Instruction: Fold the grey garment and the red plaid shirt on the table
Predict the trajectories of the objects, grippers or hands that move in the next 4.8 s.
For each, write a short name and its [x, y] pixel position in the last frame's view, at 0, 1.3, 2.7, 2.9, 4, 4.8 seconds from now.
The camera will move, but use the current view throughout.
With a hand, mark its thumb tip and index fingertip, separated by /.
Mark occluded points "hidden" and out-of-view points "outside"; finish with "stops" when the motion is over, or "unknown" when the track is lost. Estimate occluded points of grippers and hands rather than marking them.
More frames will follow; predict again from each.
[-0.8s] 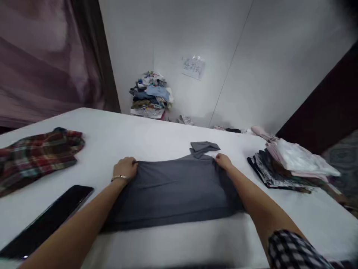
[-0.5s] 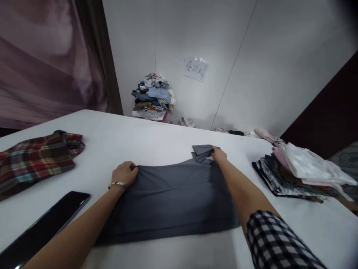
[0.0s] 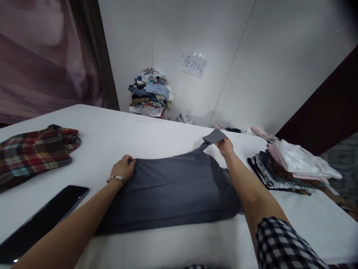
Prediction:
grey garment: [172, 189] [185, 198] [170, 197] [171, 198] [172, 201] [175, 200]
left hand: [135, 161]/[133, 161] [138, 190]/[140, 187] [177, 207]/[172, 212] [166, 197]/[161, 194] [188, 251]/[200, 257] [153, 222]/[178, 207]
right hand: [221, 136]/[221, 136] [264, 202]/[264, 190] [219, 174]/[218, 165] [220, 177]/[219, 168] [221, 193]/[216, 187] [219, 200]/[211, 183]

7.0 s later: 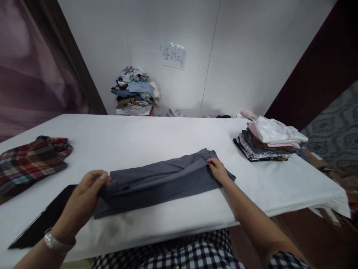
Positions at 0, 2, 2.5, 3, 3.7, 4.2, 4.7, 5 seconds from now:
grey garment: [162, 182] [166, 181] [171, 181] [171, 182] [170, 182] [164, 180] stops
right hand: [210, 164]/[206, 162] [205, 155]/[204, 157] [206, 156]/[206, 157] [201, 157]/[200, 159] [206, 156]/[205, 157] [198, 164]/[196, 158] [186, 179]/[184, 169] [192, 166]/[189, 161]

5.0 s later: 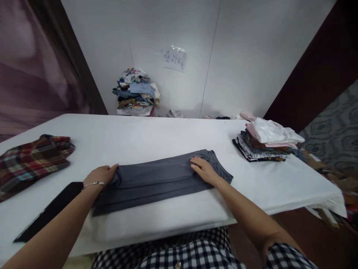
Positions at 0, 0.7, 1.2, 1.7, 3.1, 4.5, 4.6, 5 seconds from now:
grey garment: [162, 181] [168, 177] [165, 178] [173, 177] [187, 173] [192, 173] [191, 174] [195, 171]
left hand: [117, 164]/[111, 173] [133, 164]/[133, 166] [138, 172]/[138, 164] [116, 178]/[106, 183] [162, 161]/[155, 155] [180, 157]/[175, 149] [178, 162]/[174, 154] [187, 179]/[185, 168]
right hand: [192, 165]/[189, 161] [187, 153]/[186, 155] [174, 171]/[174, 162] [181, 175]/[180, 167] [194, 161]/[189, 158] [195, 162]/[193, 157] [194, 168]/[196, 159] [209, 169]/[208, 157]

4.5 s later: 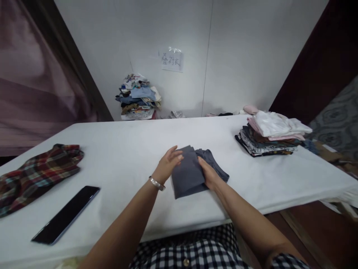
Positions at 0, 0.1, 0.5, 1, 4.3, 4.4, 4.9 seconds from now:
grey garment: [193, 172] [193, 173] [197, 170] [200, 170] hidden hidden hidden
red plaid shirt: [39, 173] [39, 173] [39, 173] [39, 173] [39, 173] [39, 173] [23, 176]
left hand: [180, 157]/[175, 149] [179, 162]/[175, 155] [189, 178]/[187, 167] [188, 177]/[185, 166] [159, 174]/[162, 169] [99, 174]/[101, 167] [27, 192]/[26, 186]
right hand: [196, 161]/[195, 156] [196, 167]/[198, 158] [212, 167]/[210, 155] [213, 162]/[218, 157] [180, 185]/[173, 178] stops

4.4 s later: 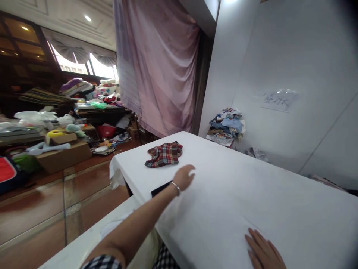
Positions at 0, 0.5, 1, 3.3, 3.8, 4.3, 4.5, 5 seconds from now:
red plaid shirt: [165, 154] [167, 152] [209, 136] [259, 218] [257, 214] [260, 209] [249, 208] [248, 207]
left hand: [193, 174]/[195, 169] [162, 159]/[162, 155] [211, 119]/[211, 118] [206, 179]/[207, 176] [204, 176]/[207, 176] [203, 176]/[206, 174] stops
right hand: [251, 254]/[244, 235] [250, 253]/[244, 237] [254, 248]/[254, 227] unknown

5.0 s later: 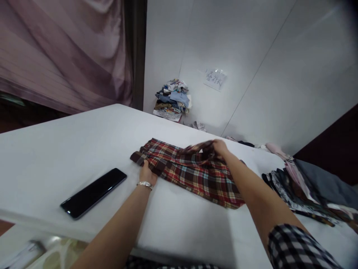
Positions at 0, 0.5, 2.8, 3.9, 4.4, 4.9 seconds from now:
red plaid shirt: [192, 172] [193, 170] [185, 173] [189, 178] [191, 176] [237, 94]
left hand: [146, 160]/[151, 157] [148, 160]/[151, 157] [164, 191]/[161, 179] [158, 208]/[158, 192] [139, 184]/[142, 182] [174, 56]/[159, 53]
right hand: [211, 144]/[208, 143] [210, 169]/[210, 164] [247, 215]/[240, 208] [267, 212]/[264, 204] [243, 203]/[241, 206] [349, 111]/[343, 110]

